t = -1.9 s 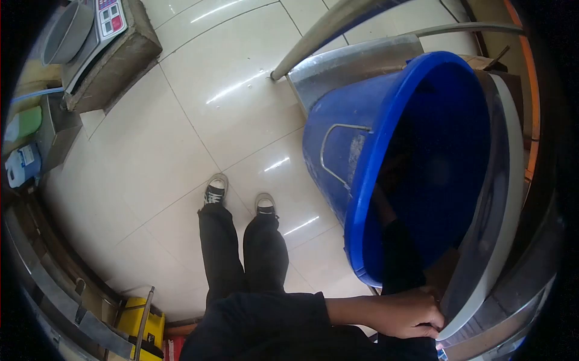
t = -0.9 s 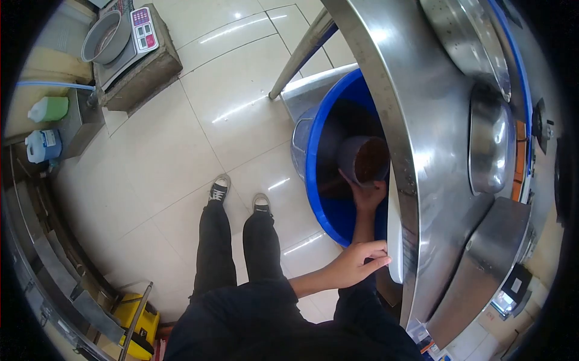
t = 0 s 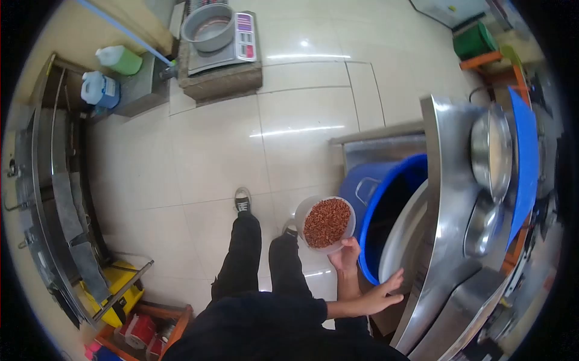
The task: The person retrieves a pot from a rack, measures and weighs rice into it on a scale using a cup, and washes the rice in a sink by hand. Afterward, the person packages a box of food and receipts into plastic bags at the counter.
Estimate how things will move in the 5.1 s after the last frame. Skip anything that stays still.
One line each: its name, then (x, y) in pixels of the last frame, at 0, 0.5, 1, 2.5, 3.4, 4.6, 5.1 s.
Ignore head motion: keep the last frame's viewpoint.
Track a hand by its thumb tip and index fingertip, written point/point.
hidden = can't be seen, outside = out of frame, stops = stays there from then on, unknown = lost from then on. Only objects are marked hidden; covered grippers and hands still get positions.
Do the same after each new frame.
translucent plastic measuring cup: (325, 224) (231, 42) (200, 10) (333, 262) (380, 222) hidden hidden
round white bin lid: (404, 239) (416, 227) stops
left hand: (400, 295)/(402, 271) (161, 154)/(171, 148) (157, 138)/(162, 136) (378, 253)/(380, 227) (365, 234)/(362, 219) unknown
right hand: (345, 241)/(334, 219) (238, 47)/(241, 42) (203, 24)/(195, 8) (357, 275)/(350, 263) (402, 226)/(394, 214) (387, 208)/(384, 198) (379, 214)/(377, 206)

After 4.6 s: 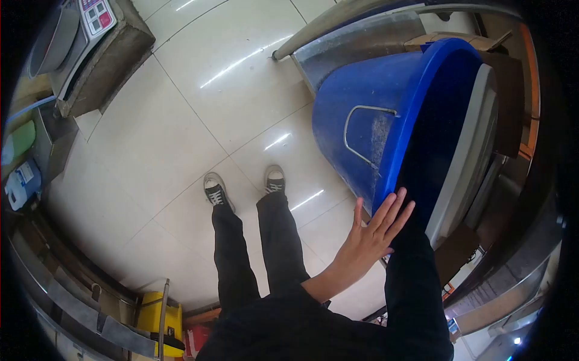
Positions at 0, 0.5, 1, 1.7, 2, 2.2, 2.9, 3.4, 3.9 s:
translucent plastic measuring cup: hidden hidden (400, 131) (435, 167) (410, 203) (336, 231) hidden hidden hidden
right hand: (400, 138)/(390, 121) (388, 147)/(379, 132) (404, 153)/(396, 132) (454, 209)/(438, 170) (439, 241)/(420, 194) (381, 283)/(354, 215) unknown

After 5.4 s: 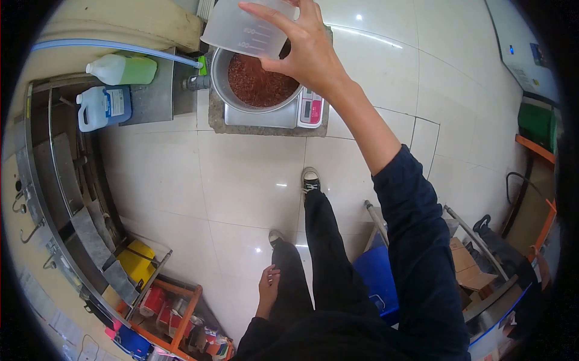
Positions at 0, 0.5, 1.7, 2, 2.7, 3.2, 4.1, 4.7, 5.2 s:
translucent plastic measuring cup: (249, 27) (253, 22) (343, 30) (395, 159) (359, 332) (379, 317) (375, 304) (373, 296) (375, 329)
left hand: (278, 275)/(274, 266) (279, 275)/(275, 265) (279, 272)/(275, 263) (279, 269)/(277, 259) (237, 292)/(236, 284) (287, 313)/(287, 305) (294, 307)/(294, 301) (281, 308)/(280, 302) (274, 308)/(274, 302)
right hand: (269, 54)/(247, 1) (274, 55)/outside (372, 41)/(367, 37) (421, 180)/(401, 162) (361, 347)/(356, 332) (384, 330)/(384, 318) unknown

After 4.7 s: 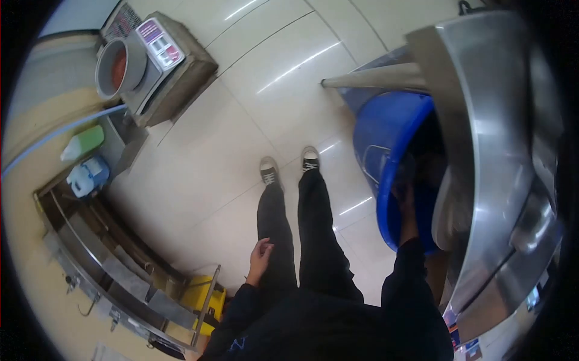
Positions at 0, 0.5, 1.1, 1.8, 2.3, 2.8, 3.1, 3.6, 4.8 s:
translucent plastic measuring cup: (404, 171) (418, 209) (95, 84) (102, 24) (197, 15) (274, 76) (364, 224) hidden hidden
left hand: (271, 246)/(269, 239) (261, 248)/(259, 240) (212, 248)/(210, 242) (186, 195)/(187, 188) (199, 206)/(199, 201) (196, 200)/(197, 193) (207, 237)/(206, 229) (223, 237)/(222, 228) (229, 241)/(224, 229)
right hand: (407, 179)/(403, 173) (426, 231)/(425, 208) (97, 94)/(107, 54) (99, 20)/(116, 12) (199, 12)/(215, 12) (289, 95)/(298, 78) (391, 258)/(373, 226) (423, 215)/(416, 204) (388, 218)/(369, 209)

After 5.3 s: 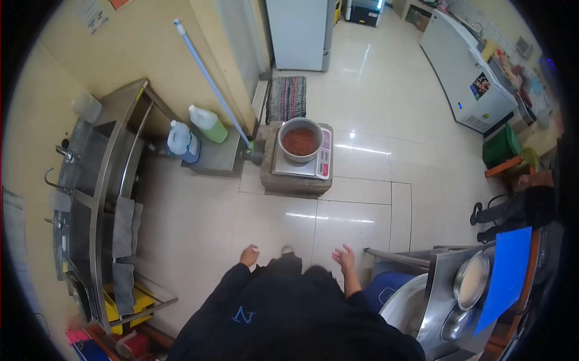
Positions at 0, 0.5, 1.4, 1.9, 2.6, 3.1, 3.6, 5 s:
round metal rice pot: (300, 140) (300, 140) (187, 194) (73, 226) (97, 232) (106, 233) (102, 234) (97, 235)
left hand: (259, 252)/(258, 247) (240, 232)/(239, 229) (142, 224)/(138, 221) (68, 241)/(64, 248) (90, 243)/(94, 244) (106, 238)/(107, 238) (100, 230)/(102, 231) (97, 243)/(93, 245)
right hand: (340, 251)/(343, 245) (313, 171)/(317, 162) (197, 198)/(202, 196) (79, 205)/(81, 206) (97, 217)/(100, 215) (58, 216)/(58, 214) (68, 224)/(69, 228) (64, 221)/(60, 217)

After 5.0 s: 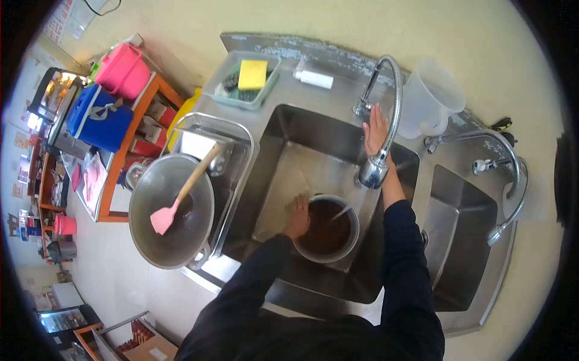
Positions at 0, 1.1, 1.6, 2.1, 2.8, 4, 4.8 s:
left hand: (309, 217)/(306, 197) (305, 205)/(307, 204) (306, 209)/(306, 202) (301, 212)/(301, 200) (300, 211)/(301, 197) (301, 213)/(302, 198) (304, 216)/(302, 201)
right hand: (366, 125)/(375, 108) (321, 210)/(335, 207) (323, 222)/(331, 209) (330, 237)/(330, 226) (312, 234)/(316, 219) (325, 218)/(333, 209) (322, 241)/(328, 224)

